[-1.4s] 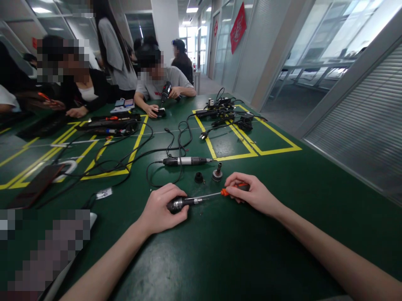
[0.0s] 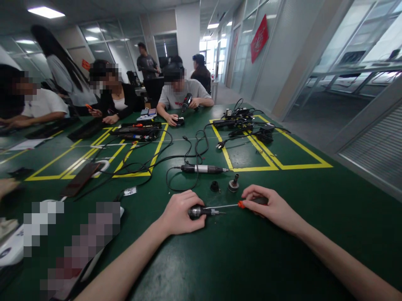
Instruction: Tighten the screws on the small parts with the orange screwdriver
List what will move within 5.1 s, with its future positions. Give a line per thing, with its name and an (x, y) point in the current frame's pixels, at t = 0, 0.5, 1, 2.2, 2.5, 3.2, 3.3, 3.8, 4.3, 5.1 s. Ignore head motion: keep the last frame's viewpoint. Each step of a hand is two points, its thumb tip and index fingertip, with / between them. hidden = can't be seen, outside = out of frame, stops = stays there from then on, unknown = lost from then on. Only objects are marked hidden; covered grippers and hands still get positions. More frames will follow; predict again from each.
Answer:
right hand: (238, 200)/(241, 201) (237, 201)/(239, 200) (238, 199)/(241, 203) (239, 199)/(240, 201) (239, 198)/(238, 203) (239, 207)/(238, 209) (239, 212)/(239, 208) (236, 210)/(233, 205) (234, 210)/(231, 204) (235, 210)/(230, 207)

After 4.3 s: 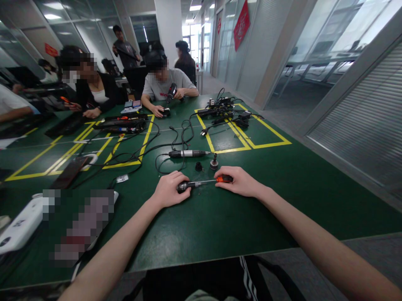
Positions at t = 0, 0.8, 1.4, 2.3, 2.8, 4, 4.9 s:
right hand: (215, 185)/(213, 181) (215, 185)/(212, 183) (215, 181)/(213, 184) (215, 186)/(214, 186) (215, 177)/(215, 180) stops

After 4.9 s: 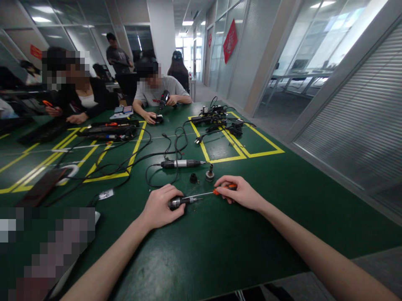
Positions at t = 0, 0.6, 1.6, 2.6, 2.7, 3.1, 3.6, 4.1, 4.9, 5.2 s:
right hand: (213, 190)/(215, 191) (214, 187)/(216, 190) (215, 185)/(215, 185) (214, 186)/(214, 185) (215, 183)/(216, 188) (214, 185)/(215, 186) (216, 183)/(215, 184) (215, 180)/(216, 187) (215, 182)/(216, 187) (215, 187)/(214, 182)

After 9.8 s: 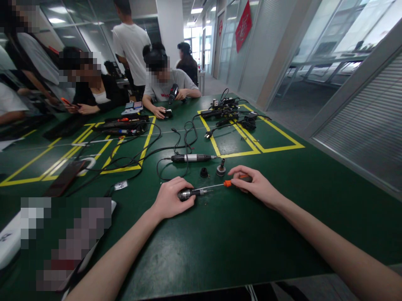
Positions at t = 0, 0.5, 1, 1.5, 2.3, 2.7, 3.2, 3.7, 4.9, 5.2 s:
orange and black screwdriver: (227, 183) (228, 183) (228, 183) (228, 183) (228, 183) (227, 180) (238, 165) (176, 161) (166, 172) (176, 168)
black and silver cylindrical motor part: (190, 193) (189, 193) (189, 193) (189, 193) (189, 193) (188, 189) (201, 190) hidden (183, 195) (182, 190)
left hand: (192, 195)/(192, 192) (192, 195)/(192, 192) (192, 195)/(192, 193) (192, 195)/(193, 192) (192, 195)/(193, 192) (192, 191)/(193, 188) (203, 193)/(203, 184) unknown
right hand: (227, 180)/(227, 177) (227, 181)/(227, 176) (228, 179)/(227, 176) (228, 179)/(227, 176) (228, 180)/(227, 174) (231, 173)/(236, 174) (238, 155)/(240, 158) (155, 164)/(174, 161) (183, 208)/(178, 178) (178, 204)/(176, 196)

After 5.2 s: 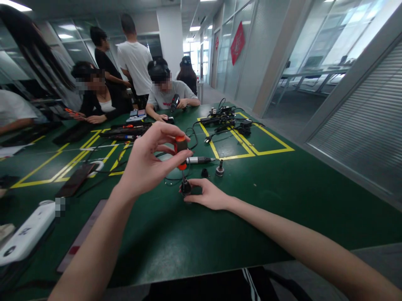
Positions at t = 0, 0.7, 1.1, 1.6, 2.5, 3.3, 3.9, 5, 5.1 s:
orange and black screwdriver: (183, 164) (188, 153) (190, 153) (179, 149) (168, 184) (171, 192) (174, 193) (182, 191) (183, 192)
black and silver cylindrical motor part: (185, 188) (196, 179) (196, 181) (197, 178) (205, 182) (207, 187) (211, 190) (217, 187) (217, 187)
left hand: (190, 152)/(183, 136) (192, 143)/(197, 124) (194, 141)/(201, 123) (176, 135)/(180, 123) (169, 183)/(167, 182) (171, 193)/(171, 191) (175, 195)/(176, 192) (182, 193)/(185, 193) (183, 194)/(185, 192)
right hand: (182, 201)/(179, 194) (193, 192)/(191, 180) (193, 191)/(190, 181) (200, 189)/(198, 176) (215, 187)/(205, 180) (216, 189)/(206, 185) (212, 196)/(204, 190) (216, 192)/(211, 189) (215, 192)/(211, 189)

